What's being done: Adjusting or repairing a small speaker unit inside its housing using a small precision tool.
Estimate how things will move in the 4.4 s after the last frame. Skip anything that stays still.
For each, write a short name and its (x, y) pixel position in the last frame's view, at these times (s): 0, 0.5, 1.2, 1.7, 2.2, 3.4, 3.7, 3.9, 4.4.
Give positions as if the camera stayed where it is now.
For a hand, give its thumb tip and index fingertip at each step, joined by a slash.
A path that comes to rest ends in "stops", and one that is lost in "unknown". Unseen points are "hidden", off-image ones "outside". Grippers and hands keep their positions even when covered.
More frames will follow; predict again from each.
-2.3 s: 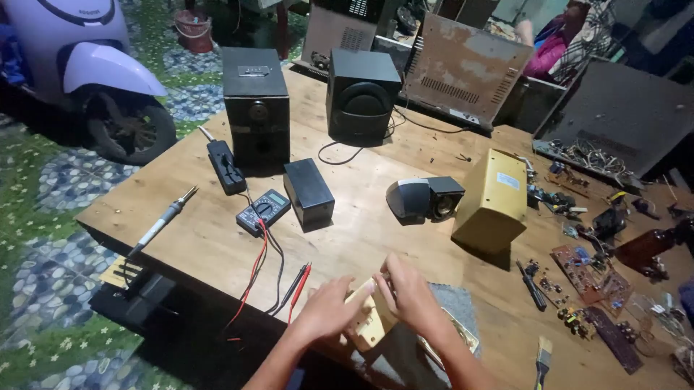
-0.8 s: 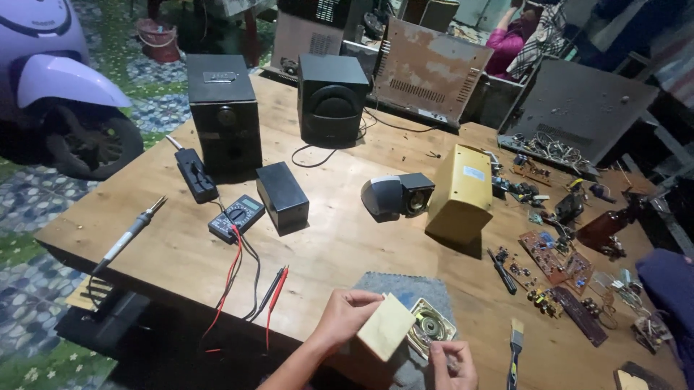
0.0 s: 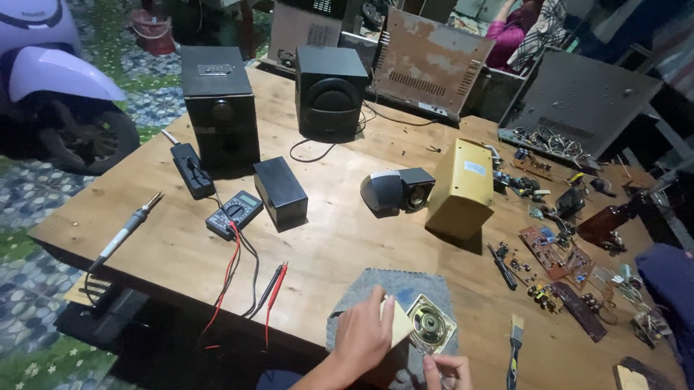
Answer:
left hand: (393, 300)/(384, 306) (402, 300)/(389, 316) (403, 297)/(393, 313) (403, 297)/(392, 313) (404, 298)/(392, 313) (401, 299)/(390, 311) (396, 294)/(383, 302) (398, 294)/(383, 302) (399, 290)/(382, 288)
right hand: (427, 356)/(433, 361) (425, 359)/(434, 364) (426, 355)/(429, 356) (427, 355)/(431, 350) (438, 356)/(429, 358) (427, 359)/(426, 358) (417, 345)/(413, 347) (419, 344)/(414, 347) (421, 353)/(422, 348)

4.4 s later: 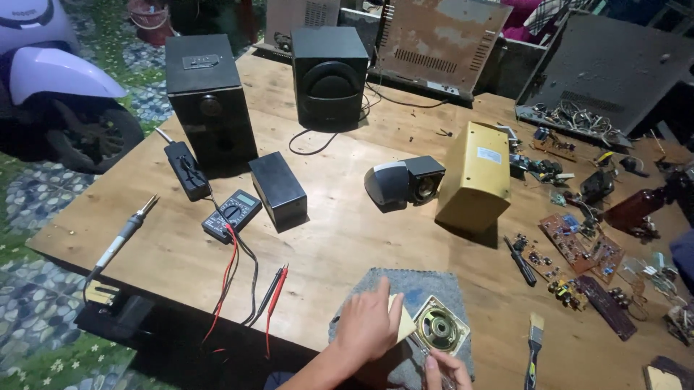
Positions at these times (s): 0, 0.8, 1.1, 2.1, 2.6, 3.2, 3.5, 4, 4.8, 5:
small cream plastic speaker housing: (401, 322) (402, 321) (402, 321) (401, 322) (403, 322) (403, 321) (402, 321) (394, 317) (388, 343) (391, 342)
small clear-handled screwdriver: (437, 365) (438, 370) (438, 370) (436, 361) (434, 357) (437, 361) (436, 364) (458, 374) (434, 341) (440, 354)
left hand: (403, 295)/(385, 292) (403, 297)/(388, 311) (405, 297)/(390, 300) (401, 297)/(389, 309) (401, 296)/(390, 308) (400, 297)/(390, 308) (403, 297)/(389, 304) (400, 297)/(383, 269) (406, 365)/(386, 374) (407, 363)/(383, 371)
right hand: (429, 359)/(430, 353) (432, 353)/(422, 362) (426, 356)/(429, 355) (423, 353)/(422, 348) (420, 351)/(425, 345) (424, 346)/(422, 347) (420, 347)/(424, 345) (444, 369)/(448, 352) (421, 350)/(420, 334) (420, 371)/(416, 343)

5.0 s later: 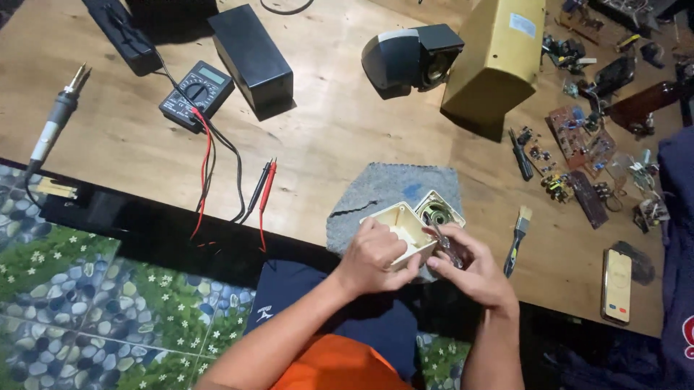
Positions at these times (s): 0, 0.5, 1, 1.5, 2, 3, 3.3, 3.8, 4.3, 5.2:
small cream plastic speaker housing: (399, 235) (396, 229) (396, 231) (395, 229) (395, 228) (388, 224) (386, 227) (383, 235) (404, 230) (390, 232)
small clear-handled screwdriver: (447, 245) (442, 252) (442, 248) (435, 249) (442, 249) (437, 253) (437, 254) (430, 260) (440, 275) (429, 272)
left hand: (417, 255)/(393, 262) (410, 262)/(385, 252) (410, 263)/(389, 253) (406, 263)/(389, 252) (405, 263)/(391, 250) (413, 259)/(413, 250) (414, 254)/(417, 252) (413, 263)/(418, 256) (414, 261)/(418, 252) (376, 261)/(364, 262)
right hand: (424, 259)/(423, 235) (409, 260)/(417, 250) (415, 253)/(418, 249) (417, 244)/(429, 258) (421, 243)/(421, 249) (420, 259)/(423, 242) (415, 259)/(418, 242) (415, 264)/(414, 247) (423, 267)/(433, 261) (408, 275)/(417, 264)

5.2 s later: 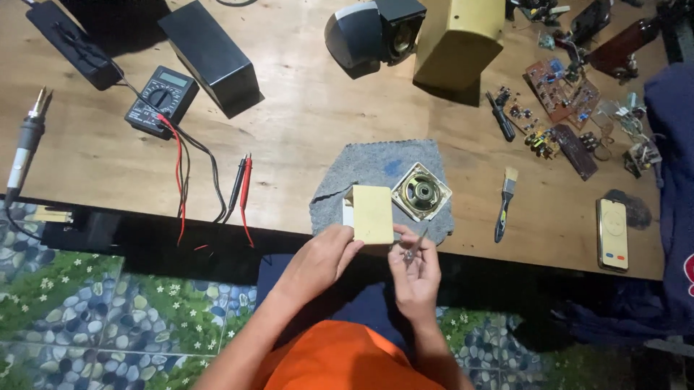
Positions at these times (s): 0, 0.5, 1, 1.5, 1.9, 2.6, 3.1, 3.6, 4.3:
small cream plastic speaker housing: (371, 214) (366, 216) (369, 214) (367, 216) (363, 214) (369, 220) (368, 223) (367, 222) (353, 210)
small clear-handled screwdriver: (413, 248) (396, 246) (400, 252) (411, 260) (402, 253) (408, 254) (413, 252) (416, 250) (397, 249)
left hand: (360, 245)/(349, 248) (345, 238)/(342, 251) (345, 229)/(345, 246) (342, 226)/(340, 244) (336, 221)/(331, 241) (343, 225)/(349, 239) (344, 224)/(344, 240) (343, 223)/(344, 239) (321, 209)/(337, 212)
right hand: (393, 254)/(401, 242) (394, 260)/(393, 237) (400, 265)/(392, 245) (407, 267)/(394, 245) (407, 264)/(391, 242) (395, 247)/(393, 258) (395, 251)/(390, 245) (407, 244)/(404, 249) (383, 242)/(384, 240)

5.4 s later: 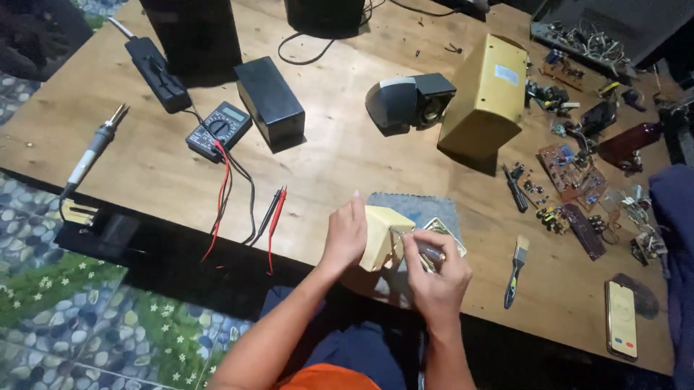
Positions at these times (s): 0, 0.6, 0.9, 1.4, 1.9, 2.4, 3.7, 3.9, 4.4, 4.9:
small cream plastic speaker housing: (382, 236) (382, 237) (387, 237) (389, 238) (396, 244) stops
small clear-handled screwdriver: (423, 248) (420, 251) (429, 250) (428, 258) (439, 268) (436, 271) (436, 269) (436, 273) stops
left hand: (355, 194)/(359, 226) (359, 194)/(361, 227) (363, 196)/(368, 231) (368, 196)/(370, 232) (377, 202)/(382, 233) (379, 203)/(381, 237) (378, 204)/(378, 238) (382, 205)/(381, 241) (381, 204)/(382, 240) (385, 208)/(387, 241)
right hand: (406, 239)/(416, 236) (406, 247)/(410, 240) (414, 239)/(419, 251) (412, 257)/(410, 257) (423, 258)/(423, 253) (418, 263)/(422, 258) (418, 262)/(422, 260) (419, 264)/(423, 264) (415, 269)/(421, 266) (417, 271)/(423, 267)

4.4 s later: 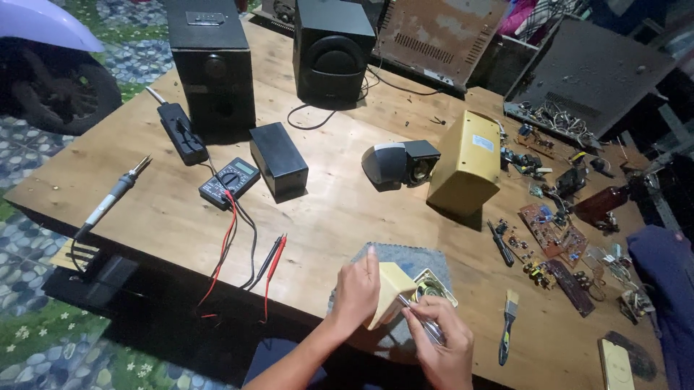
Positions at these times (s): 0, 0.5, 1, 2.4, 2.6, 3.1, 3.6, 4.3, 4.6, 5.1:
small cream plastic speaker housing: (389, 292) (392, 293) (396, 296) (397, 296) (398, 296) (400, 296) (385, 297) (369, 280) (373, 284) (373, 300)
small clear-handled screwdriver: (425, 322) (423, 319) (436, 329) (435, 335) (435, 337) (436, 339) (421, 306) (401, 250) (412, 257) (435, 288)
left hand: (374, 252)/(375, 287) (378, 256)/(380, 288) (386, 261)/(387, 292) (386, 261)/(387, 294) (386, 261)/(388, 294) (388, 263)/(390, 295) (372, 249)/(373, 280) (378, 303)/(362, 241) (372, 317)/(357, 257) (368, 324)/(361, 273)
right hand: (406, 314)/(412, 311) (408, 316)/(413, 311) (422, 314)/(421, 316) (420, 321)/(428, 320) (417, 324)/(423, 321) (425, 324)/(429, 329) (402, 296)/(423, 286) (380, 245)/(382, 256) (391, 247)/(387, 254) (426, 281)/(410, 286)

